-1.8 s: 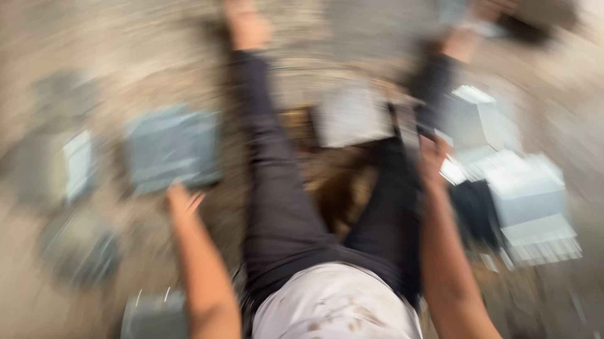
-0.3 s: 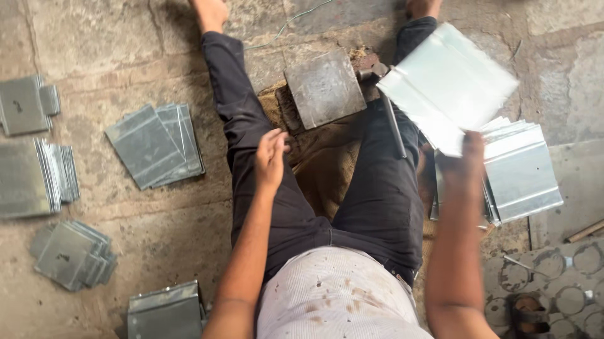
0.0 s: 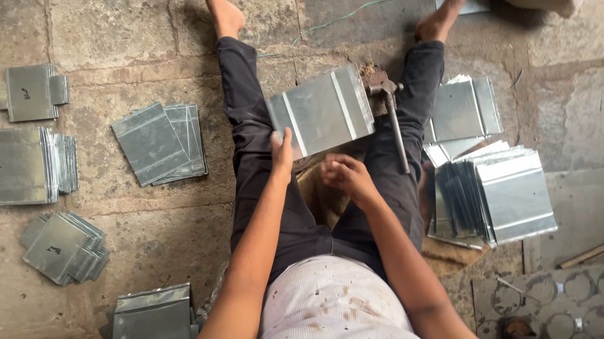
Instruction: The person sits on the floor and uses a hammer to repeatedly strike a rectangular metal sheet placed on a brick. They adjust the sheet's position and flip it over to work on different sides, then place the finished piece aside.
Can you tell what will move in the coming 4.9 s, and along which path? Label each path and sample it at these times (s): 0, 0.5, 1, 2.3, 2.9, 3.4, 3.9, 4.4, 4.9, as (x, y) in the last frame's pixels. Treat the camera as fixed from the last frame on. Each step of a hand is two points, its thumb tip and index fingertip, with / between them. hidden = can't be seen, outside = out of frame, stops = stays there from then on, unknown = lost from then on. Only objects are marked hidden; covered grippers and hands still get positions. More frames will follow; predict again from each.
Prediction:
ribbed rectangular metal sheet: (320, 112) (309, 100) (304, 89) (305, 92) (310, 96) (310, 102) (309, 100) (315, 102) (311, 104)
metal hammer: (394, 121) (394, 110) (403, 111) (385, 118) (398, 118) (355, 107) (372, 93) (391, 86) (358, 78)
left hand: (287, 131)/(280, 130) (289, 109)/(268, 106) (291, 99)/(261, 91) (291, 104)/(262, 96) (294, 106)/(267, 99) (294, 108)/(269, 100) (293, 109)/(265, 101) stops
right hand: (340, 162)/(334, 161) (400, 139)/(408, 126) (406, 147)/(422, 128) (396, 162)/(390, 169) (394, 148)/(385, 159) (384, 126)/(377, 136) (389, 128)/(384, 144) (391, 118)/(384, 127) (379, 99)/(383, 113)

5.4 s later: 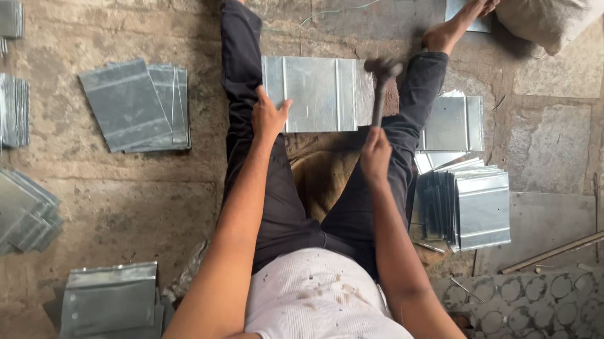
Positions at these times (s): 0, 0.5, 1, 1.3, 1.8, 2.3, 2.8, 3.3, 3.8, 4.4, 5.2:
ribbed rectangular metal sheet: (310, 94) (309, 103) (310, 94) (313, 94) (307, 89) (326, 77) (326, 75) (316, 80) (323, 76) stops
metal hammer: (380, 95) (372, 107) (367, 120) (370, 127) (378, 123) (369, 134) (369, 135) (358, 147) (555, 256) (546, 200) (569, 203)
left hand: (289, 101)/(262, 89) (289, 102)/(261, 87) (291, 97)/(262, 84) (292, 96)/(263, 83) (289, 93)/(260, 82) (304, 81)/(274, 69) (308, 69)/(276, 62) (301, 86)/(271, 79) (303, 78)/(278, 69) stops
right hand: (373, 124)/(369, 137) (375, 134)/(369, 147) (375, 145)/(371, 155) (378, 147)/(372, 159) (382, 151)/(375, 165) (372, 160)/(364, 168) (364, 159)/(365, 172) (352, 171)/(352, 183) (498, 223)/(474, 190) (547, 220)/(520, 186) (583, 244)/(547, 202)

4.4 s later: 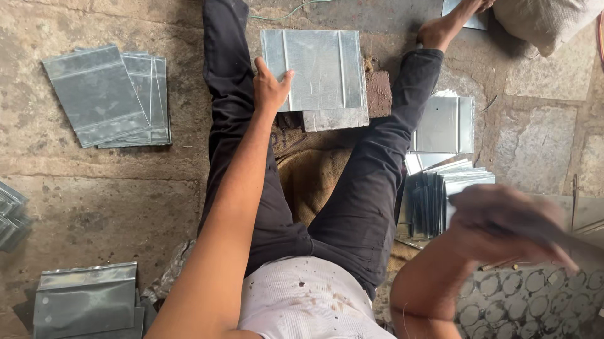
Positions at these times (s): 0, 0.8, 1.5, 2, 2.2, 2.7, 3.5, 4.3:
ribbed rectangular metal sheet: (311, 70) (311, 70) (312, 79) (314, 82) (313, 84) (314, 86) (312, 92) (312, 91)
metal hammer: (538, 229) (561, 235) (543, 249) (499, 105) (551, 254) (517, 108) (517, 109) (540, 200)
left hand: (291, 72)/(265, 62) (290, 70)/(265, 58) (290, 79)/(263, 67) (289, 82)/(266, 71) (290, 84)/(264, 71) (289, 90)/(262, 74) (289, 89)/(262, 73) (289, 91)/(264, 80)
right hand: (537, 250)/(512, 212) (570, 277)/(539, 231) (526, 256)/(510, 217) (462, 178)/(458, 164) (535, 260)/(522, 222) (473, 174)/(468, 159) (465, 180)/(440, 167) (488, 200)/(467, 177)

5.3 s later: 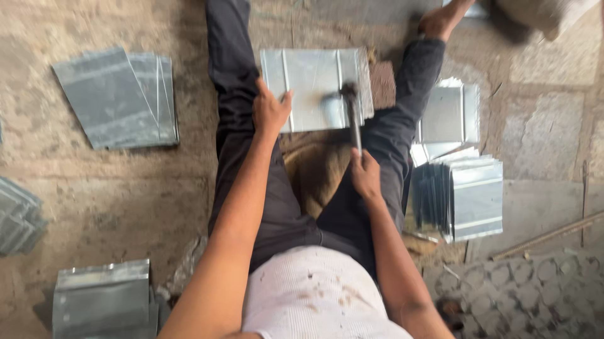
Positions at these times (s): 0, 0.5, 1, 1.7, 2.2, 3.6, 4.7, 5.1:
ribbed rectangular metal sheet: (311, 89) (314, 90) (314, 94) (312, 96) (312, 99) (316, 106) (309, 105) (312, 104)
metal hammer: (354, 118) (530, 219) (528, 103) (531, 130) (377, 93) (379, 98) (537, 114) (374, 77)
left hand: (290, 93)/(263, 81) (291, 93)/(267, 83) (291, 97)/(266, 87) (288, 97)/(263, 88) (289, 98)/(263, 87) (291, 104)/(263, 89) (288, 107)/(262, 98) (288, 103)/(261, 92)
right hand: (369, 147)/(364, 153) (491, 204)/(484, 171) (476, 153)/(453, 154) (495, 155)/(473, 139) (376, 137)/(369, 144) (375, 133)/(366, 146) (448, 144)/(429, 128) (380, 120)/(370, 132)

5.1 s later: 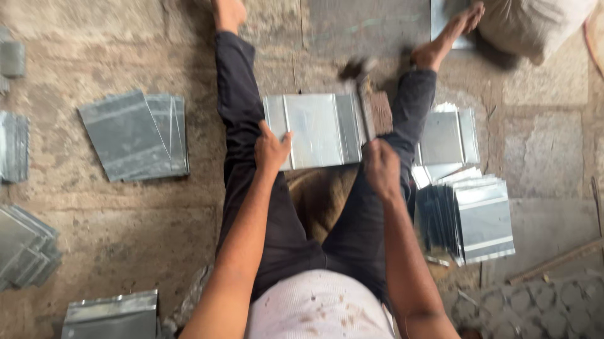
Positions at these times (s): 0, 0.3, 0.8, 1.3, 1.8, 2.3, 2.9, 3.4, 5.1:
ribbed rectangular metal sheet: (312, 131) (311, 130) (309, 128) (307, 113) (303, 103) (300, 101) (308, 99) (314, 104) (293, 79)
metal hammer: (365, 102) (396, 108) (370, 95) (405, 113) (352, 134) (345, 150) (353, 148) (361, 154) hidden
left hand: (290, 132)/(265, 123) (290, 132)/(268, 127) (289, 132)/(267, 124) (286, 115)/(260, 107) (284, 105)/(259, 96) (280, 106)/(259, 100) (285, 108)/(261, 97) (288, 114)/(262, 103) (268, 25)/(226, 5)
right hand: (375, 140)/(368, 153) (372, 144)/(365, 153) (361, 134)/(357, 144) (389, 160)/(381, 157) (358, 165)/(371, 143) (352, 175)/(356, 157) (358, 174)/(362, 156) (353, 175)/(365, 155) unknown

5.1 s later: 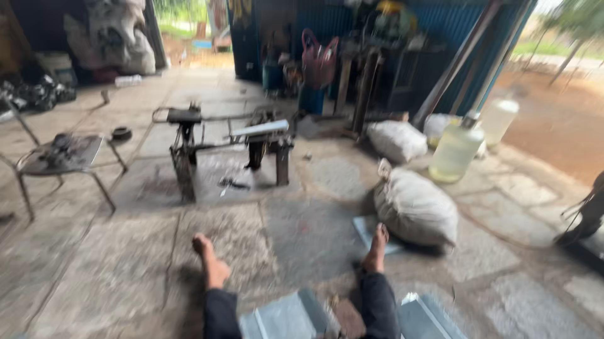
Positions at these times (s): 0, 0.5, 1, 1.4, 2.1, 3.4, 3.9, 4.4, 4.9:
ribbed rectangular metal sheet: (283, 319) (308, 336) (310, 336) outside (317, 327) (297, 315) (300, 332) outside outside
left hand: (256, 283)/(225, 278) outside/(258, 331) outside outside outside outside/(245, 338) outside outside outside

